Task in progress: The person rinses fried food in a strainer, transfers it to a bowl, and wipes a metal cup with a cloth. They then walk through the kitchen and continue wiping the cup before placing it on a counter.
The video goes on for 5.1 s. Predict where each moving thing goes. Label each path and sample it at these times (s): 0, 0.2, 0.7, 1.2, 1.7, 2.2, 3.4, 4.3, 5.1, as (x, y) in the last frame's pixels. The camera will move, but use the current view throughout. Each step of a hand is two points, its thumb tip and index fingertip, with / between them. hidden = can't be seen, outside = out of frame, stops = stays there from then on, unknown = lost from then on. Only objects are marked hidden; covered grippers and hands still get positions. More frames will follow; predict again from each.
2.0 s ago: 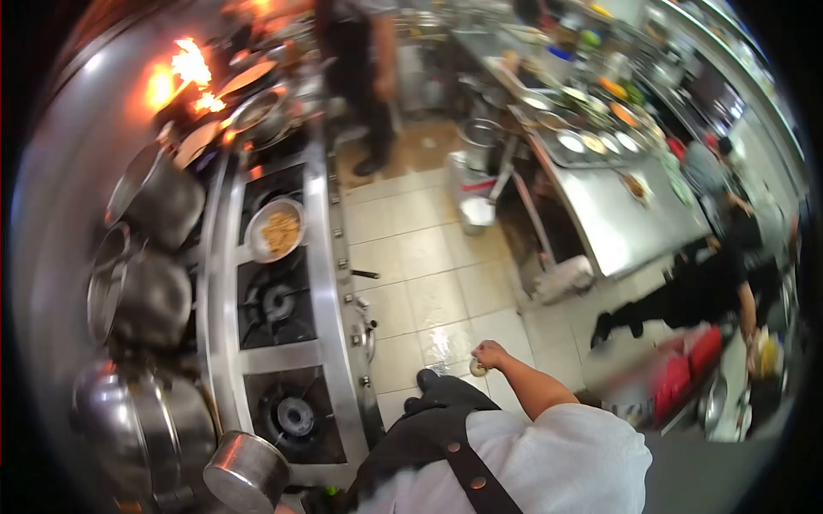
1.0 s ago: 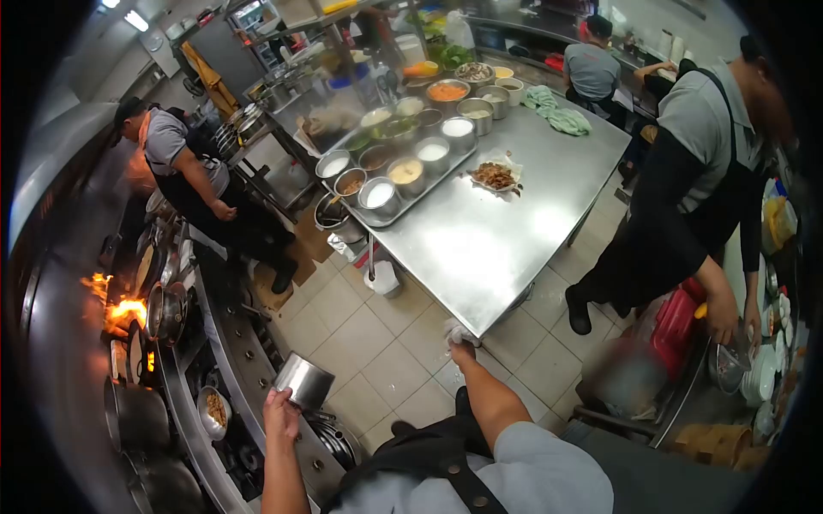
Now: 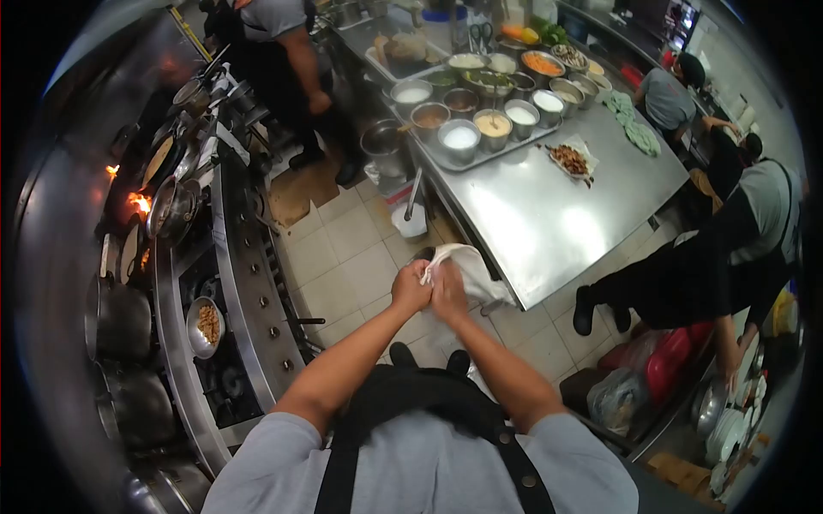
stainless steel cup: (426, 261) (420, 284) (444, 251) (367, 271) (437, 228) (490, 190) (511, 177) stops
white cloth: (468, 271) (457, 295) (472, 324) (471, 288) hidden hidden hidden hidden hidden
left hand: (435, 273)/(434, 269) (439, 289)/(436, 286) (415, 226)/(416, 239) (369, 249)/(382, 252) (415, 236)/(411, 229) (462, 205)/(459, 211) (458, 303)/(454, 305) (551, 147)/(541, 149) (555, 143)/(551, 144)
right hand: (436, 269)/(438, 256) (458, 267)/(451, 270) (469, 280)/(456, 275) (383, 271)/(383, 265) (430, 270)/(425, 259) (595, 182)/(603, 174) (544, 136)/(544, 139) (595, 139)/(595, 139) (586, 152)/(577, 141)

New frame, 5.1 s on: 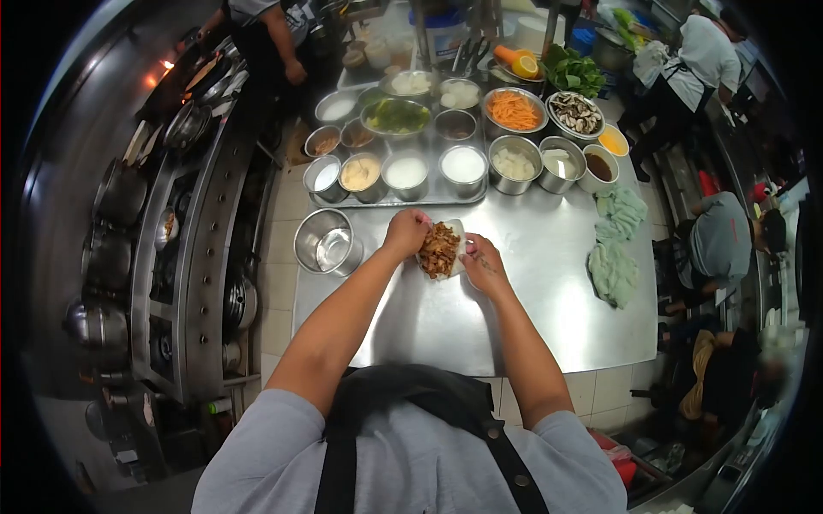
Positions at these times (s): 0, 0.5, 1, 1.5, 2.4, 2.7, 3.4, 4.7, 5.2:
stainless steel cup: (329, 242) (329, 242) (329, 242) (329, 242) (327, 243) (318, 262) (614, 450) (693, 342) (712, 348)
left hand: (427, 222)/(425, 221) (399, 231)/(395, 227) (391, 230)/(398, 221) (403, 222)/(402, 222) (304, 243)/(296, 248) (297, 264)/(302, 255) (627, 453)/(620, 451) (702, 338)/(699, 325) (712, 343)/(711, 344)
right hand: (464, 253)/(465, 233) (472, 243)/(467, 228) (463, 245)/(460, 236) (481, 251)/(483, 250) (471, 254)/(471, 254) (415, 252)/(432, 235) (623, 471)/(615, 459) (723, 494)/(721, 495) unknown

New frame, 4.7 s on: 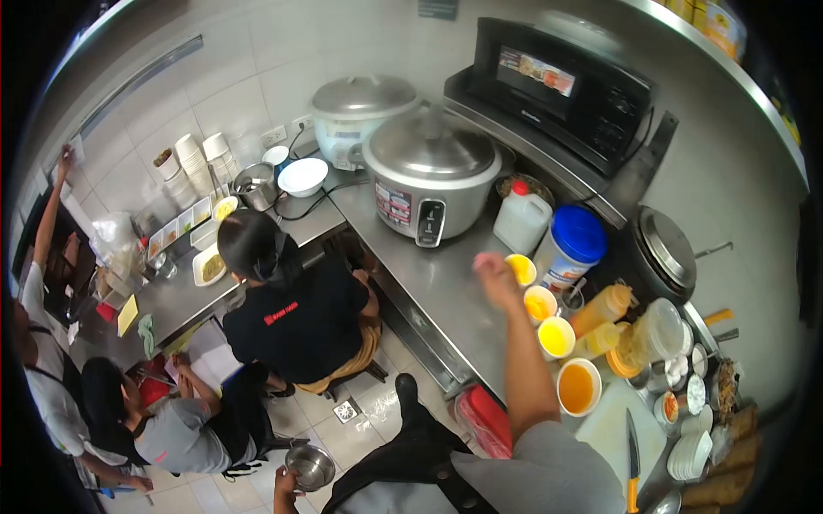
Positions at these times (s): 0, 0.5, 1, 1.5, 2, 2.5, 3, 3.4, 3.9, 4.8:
stainless steel cup: (309, 468) (292, 430) (297, 418) (295, 426) (299, 431) (300, 432) (304, 433) (305, 435) (300, 438) (261, 482)
left hand: (298, 471)/(285, 462) (289, 443)/(290, 438) (286, 418)/(269, 425) (286, 427)/(262, 441) (289, 435)/(264, 448) (293, 437)/(267, 448) (295, 437)/(270, 449) (297, 440)/(274, 453) (294, 445)/(279, 456) (253, 492)/(240, 486)

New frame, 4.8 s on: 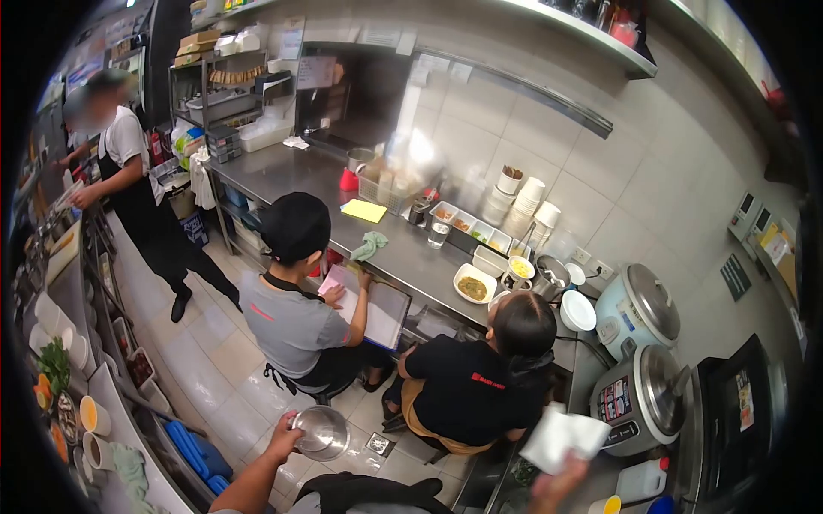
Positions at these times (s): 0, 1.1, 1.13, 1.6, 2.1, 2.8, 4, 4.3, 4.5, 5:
stainless steel cup: (319, 433) (219, 428) (220, 431) (209, 479) hidden hidden hidden hidden hidden hidden
white paper towel: (563, 438) (225, 459) (226, 459) (218, 485) hidden hidden hidden hidden hidden hidden
left hand: (303, 430)/(294, 410) (201, 433)/(186, 414) (200, 437)/(184, 418) (196, 497)/(170, 479) unknown
right hand: (570, 450)/(575, 439) (233, 452)/(229, 444) (236, 453)/(231, 444) (241, 502)/(224, 494) outside unknown

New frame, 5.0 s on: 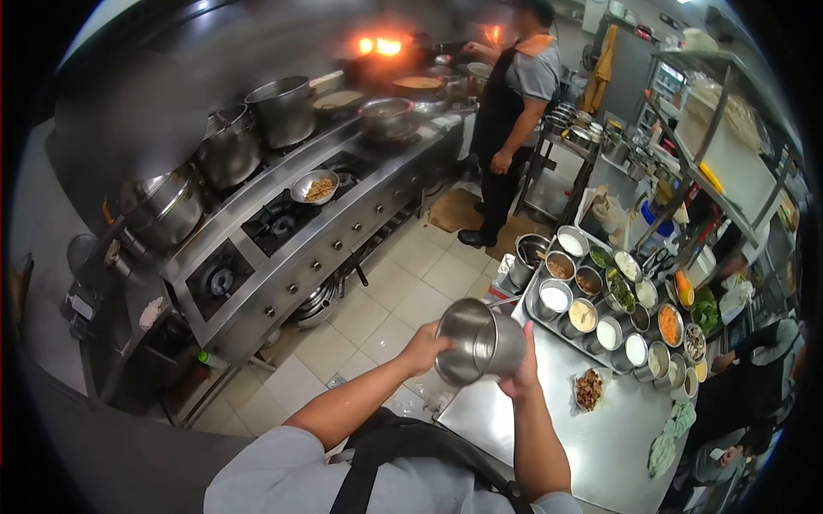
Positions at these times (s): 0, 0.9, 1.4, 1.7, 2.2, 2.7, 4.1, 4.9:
stainless steel cup: (478, 342) (537, 361) (536, 363) (532, 364) (541, 363) (541, 365) (536, 364) (531, 369)
white paper towel: hidden hidden (517, 373) (526, 384) (549, 392) (558, 393) (524, 376) hidden
left hand: (455, 343)/(464, 329) (557, 357)/(559, 353) (544, 355)/(554, 354) (541, 352)/(554, 351) (547, 370)/(562, 354) (547, 371)/(561, 360) (532, 360)/(548, 348) (536, 345)/(543, 341)
right hand: (526, 320)/(493, 315) (508, 381)/(524, 361) (518, 368)/(516, 363) (526, 389)/(529, 381) (554, 393)/(552, 390) (573, 407)/(573, 399) (525, 370)/(525, 366) (525, 351)/(525, 349)

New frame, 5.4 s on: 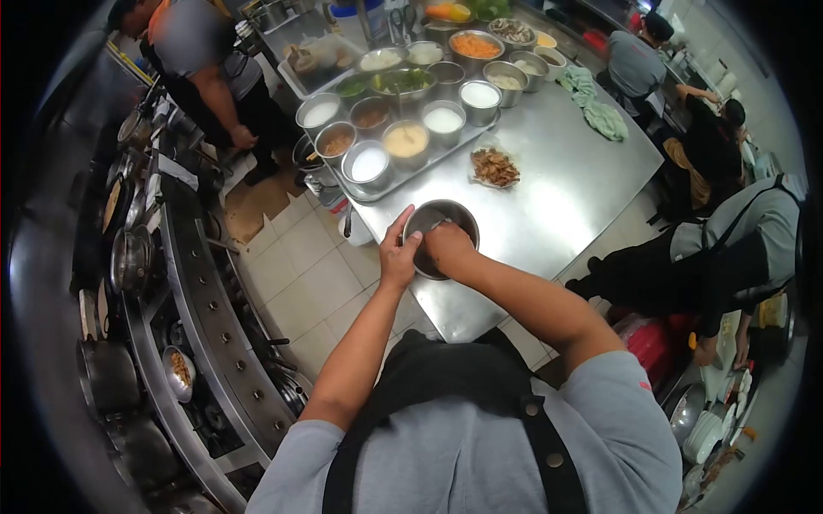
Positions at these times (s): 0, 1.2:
stainless steel cup: (440, 238) (451, 280)
left hand: (416, 229)/(411, 204) (420, 280)/(432, 260)
right hand: (429, 245)/(433, 240) (471, 218)/(468, 251)

